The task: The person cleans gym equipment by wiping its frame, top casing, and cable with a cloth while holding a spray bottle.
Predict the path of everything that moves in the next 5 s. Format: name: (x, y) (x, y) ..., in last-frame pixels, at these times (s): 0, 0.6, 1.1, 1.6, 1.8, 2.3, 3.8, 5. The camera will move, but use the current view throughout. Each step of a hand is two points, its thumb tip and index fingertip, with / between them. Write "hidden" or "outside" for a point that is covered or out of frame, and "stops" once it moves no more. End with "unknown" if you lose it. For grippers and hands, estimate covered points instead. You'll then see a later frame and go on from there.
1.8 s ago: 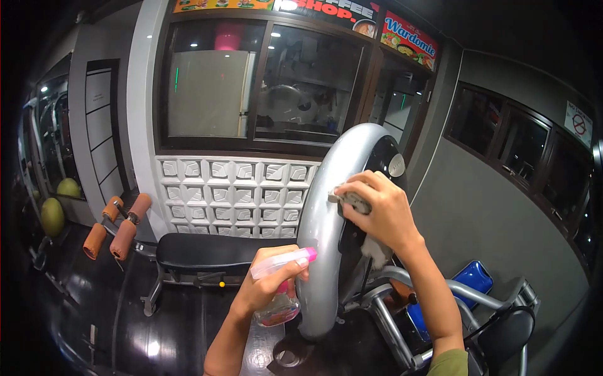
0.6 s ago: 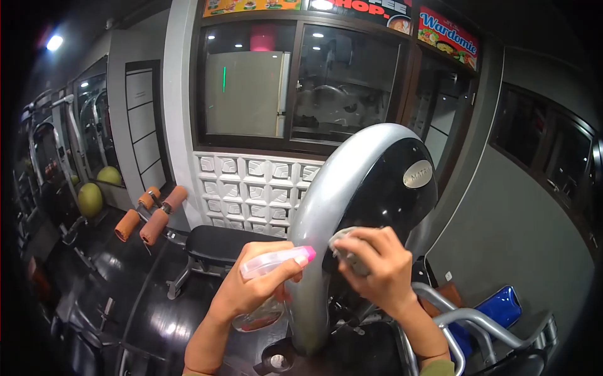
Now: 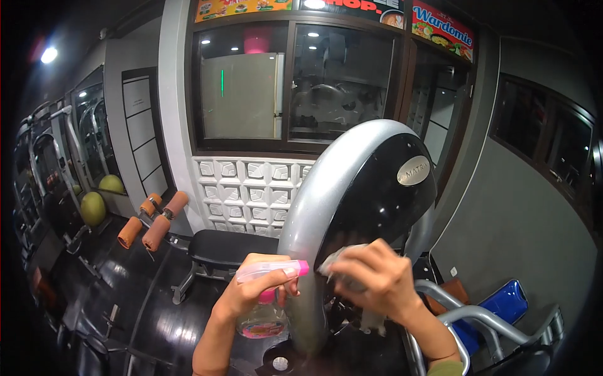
clear spray bottle with pink nozzle: (265, 303) (273, 307) (277, 303) (260, 300) (252, 297) (233, 295) (287, 290) (340, 305)
gray cleaning cloth: (345, 268) (358, 254) (349, 254) (346, 241) (314, 245) (339, 266) (381, 215) (398, 218)
left hand: (288, 271)/(294, 287) (295, 263)/(303, 283) (301, 250)/(307, 275) (278, 244)/(291, 268) (265, 243)/(283, 263) (243, 243)/(264, 262) (308, 230)/(315, 255) (343, 249)/(346, 260)
right hand: (342, 279)/(336, 267) (357, 267)/(350, 254) (346, 266)/(338, 258) (340, 240)/(332, 226) (316, 246)/(307, 234) (297, 243)/(297, 229) (361, 208)/(358, 197) (389, 223)/(389, 213)

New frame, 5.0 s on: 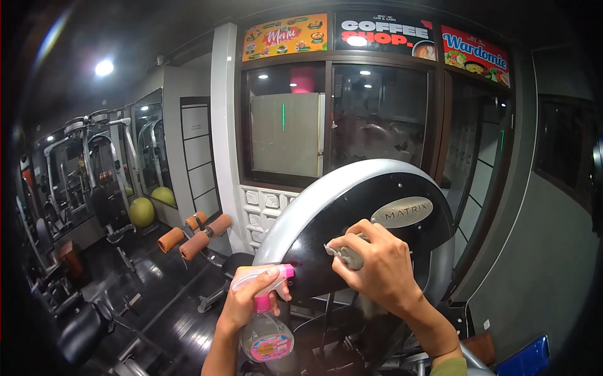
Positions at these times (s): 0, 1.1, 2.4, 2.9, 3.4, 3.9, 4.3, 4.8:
clear spray bottle with pink nozzle: (265, 318) (286, 323) (311, 313) (310, 313) (300, 306) (289, 300) (266, 272) (252, 261)
gray cleaning cloth: (349, 256) (372, 276) (368, 288) (394, 264) (377, 245) (355, 259) (345, 241) (357, 198)
left hand: (274, 269)/(290, 285) (293, 276)/(304, 280) (337, 279)/(332, 278) (325, 267)/(330, 279) (309, 258)/(317, 272) (300, 235)/(311, 247) (285, 210)/(296, 235) (274, 207)/(285, 235)
right hand: (339, 260)/(337, 249) (365, 284)/(364, 272) (360, 299)/(361, 278) (381, 268)/(387, 251) (366, 250)/(368, 232) (346, 263)/(346, 246) (337, 245)/(338, 226) (347, 202)/(351, 187)

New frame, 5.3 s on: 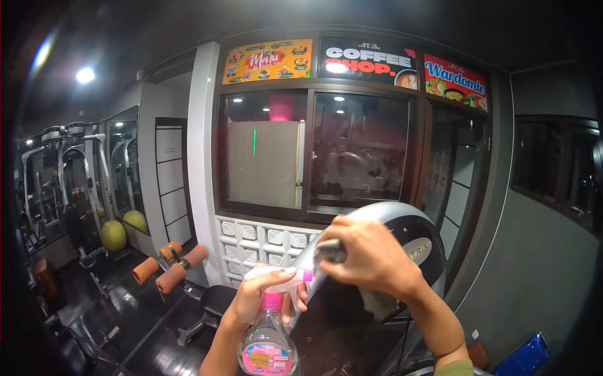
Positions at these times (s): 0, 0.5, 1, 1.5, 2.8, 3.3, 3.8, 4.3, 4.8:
clear spray bottle with pink nozzle: (269, 324) (265, 322) (280, 313) (305, 288) (313, 324) (336, 334) (351, 342) (363, 347) (375, 344)
gray cleaning cloth: (334, 254) (323, 253) (357, 235) (417, 232) (377, 246) (395, 259) (400, 256) (404, 266) (411, 258)
left hand: (287, 270)/(302, 294) (281, 268)/(297, 290) (294, 248)/(309, 278) (311, 214)/(322, 246) (336, 278)/(337, 280) (354, 294)/(346, 298) (350, 310)/(350, 306) (366, 318)/(363, 314) (360, 324)/(369, 312)
right hand: (326, 260)/(325, 243) (315, 264)/(316, 245) (352, 242)/(349, 229) (408, 237)/(403, 226) (374, 250)/(371, 239) (393, 263)/(387, 253) (398, 264)/(396, 246) (401, 276)/(402, 257) (407, 267)/(410, 250)

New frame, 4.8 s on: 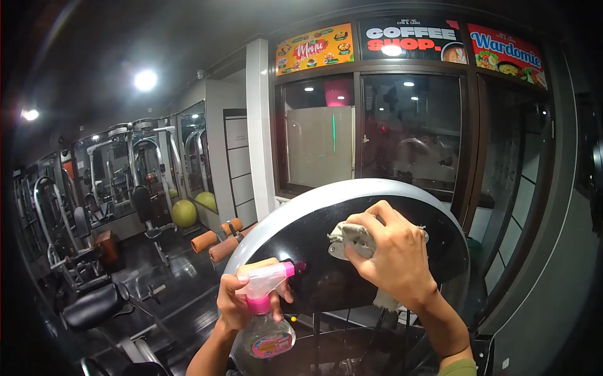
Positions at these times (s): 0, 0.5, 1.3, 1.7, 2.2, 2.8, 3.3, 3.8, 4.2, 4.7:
clear spray bottle with pink nozzle: (265, 314) (263, 316) (268, 330) (269, 331) (289, 336) (310, 334) (309, 332) (305, 324) (307, 306) (296, 296)
gray cleaning cloth: (354, 241) (360, 257) (373, 288) (372, 301) (372, 309) (379, 301) (383, 294) (390, 280) (383, 265) (419, 242)
left hand: (241, 279)/(285, 283) (264, 287)/(285, 286) (272, 301)/(290, 304) (278, 302)/(295, 308) (312, 303)/(321, 312) (342, 294)/(339, 309) (331, 291)/(336, 306) (317, 281)/(329, 295) (328, 250)/(340, 270) (320, 231)/(330, 251)
right hand: (349, 250)/(351, 229) (351, 268)/(353, 243) (362, 295)/(368, 275) (363, 306)/(369, 286) (364, 317)/(372, 300) (368, 306)/(376, 290) (372, 302)/(376, 284) (379, 285)/(386, 268) (373, 272)/(381, 254) (408, 248)/(413, 236)

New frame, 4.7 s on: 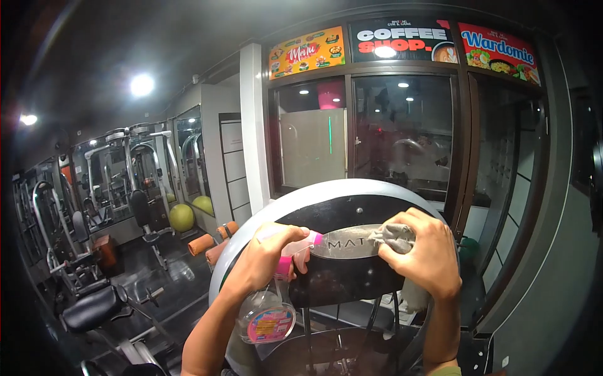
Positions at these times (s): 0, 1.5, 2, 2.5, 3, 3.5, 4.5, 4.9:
clear spray bottle with pink nozzle: (274, 290) (256, 259) (254, 253) (258, 248) (261, 252) (288, 231) (294, 241) (291, 246)
gray cleaning cloth: (396, 239) (346, 205) (319, 195) (333, 171) (374, 182) (412, 193) (395, 186) (387, 186)
left hand: (295, 228)/(307, 247) (277, 200)/(288, 227) (273, 196)/(285, 225) (273, 190)/(287, 221) (280, 191)/(295, 217) (314, 161)/(320, 191) (313, 171)/(321, 205) (309, 178)/(319, 210)
right hand: (384, 245)/(390, 233) (341, 210)/(347, 194) (310, 199)/(317, 184) (323, 178)/(330, 167) (355, 178)/(360, 169) (403, 197)/(405, 188) (376, 177)/(379, 168) (376, 191)/(378, 178)

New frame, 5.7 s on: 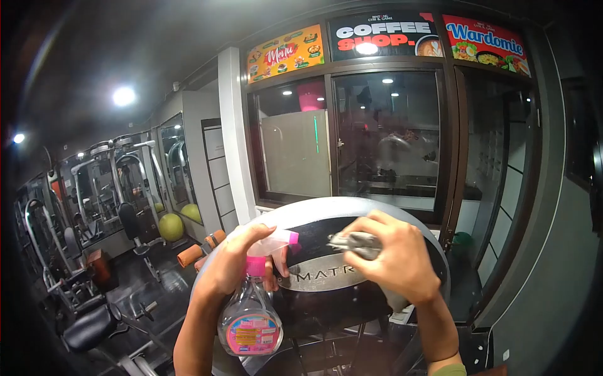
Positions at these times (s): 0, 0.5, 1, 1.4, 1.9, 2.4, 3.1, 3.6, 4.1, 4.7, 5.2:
clear spray bottle with pink nozzle: (253, 296) (258, 308) (269, 332) (265, 335) (275, 350) (281, 358) (298, 364) (326, 359) (312, 354) (311, 346) (291, 312)
gray cleaning cloth: (360, 245) (381, 254) (369, 273) (381, 281) (343, 319) (352, 328) (355, 337) (413, 316) (411, 305) (386, 308) (407, 270)
left hand: (266, 221)/(282, 253) (280, 240)/(296, 257) (301, 269)/(311, 294) (298, 279)/(306, 304) (305, 304)/(309, 322) (311, 314)/(311, 333) (326, 325)/(323, 338) (364, 318)/(347, 337) (323, 331)/(328, 324) (332, 301)/(338, 309) (300, 251)/(306, 264)
right hand: (349, 250)/(351, 238) (368, 258)/(374, 246) (354, 277)/(362, 265) (364, 283)/(373, 271) (330, 321)/(338, 306) (342, 329)/(347, 315) (346, 340)/(352, 327) (403, 313)/(412, 300) (401, 301)/(409, 290) (373, 311)/(378, 297) (390, 271)/(398, 261)

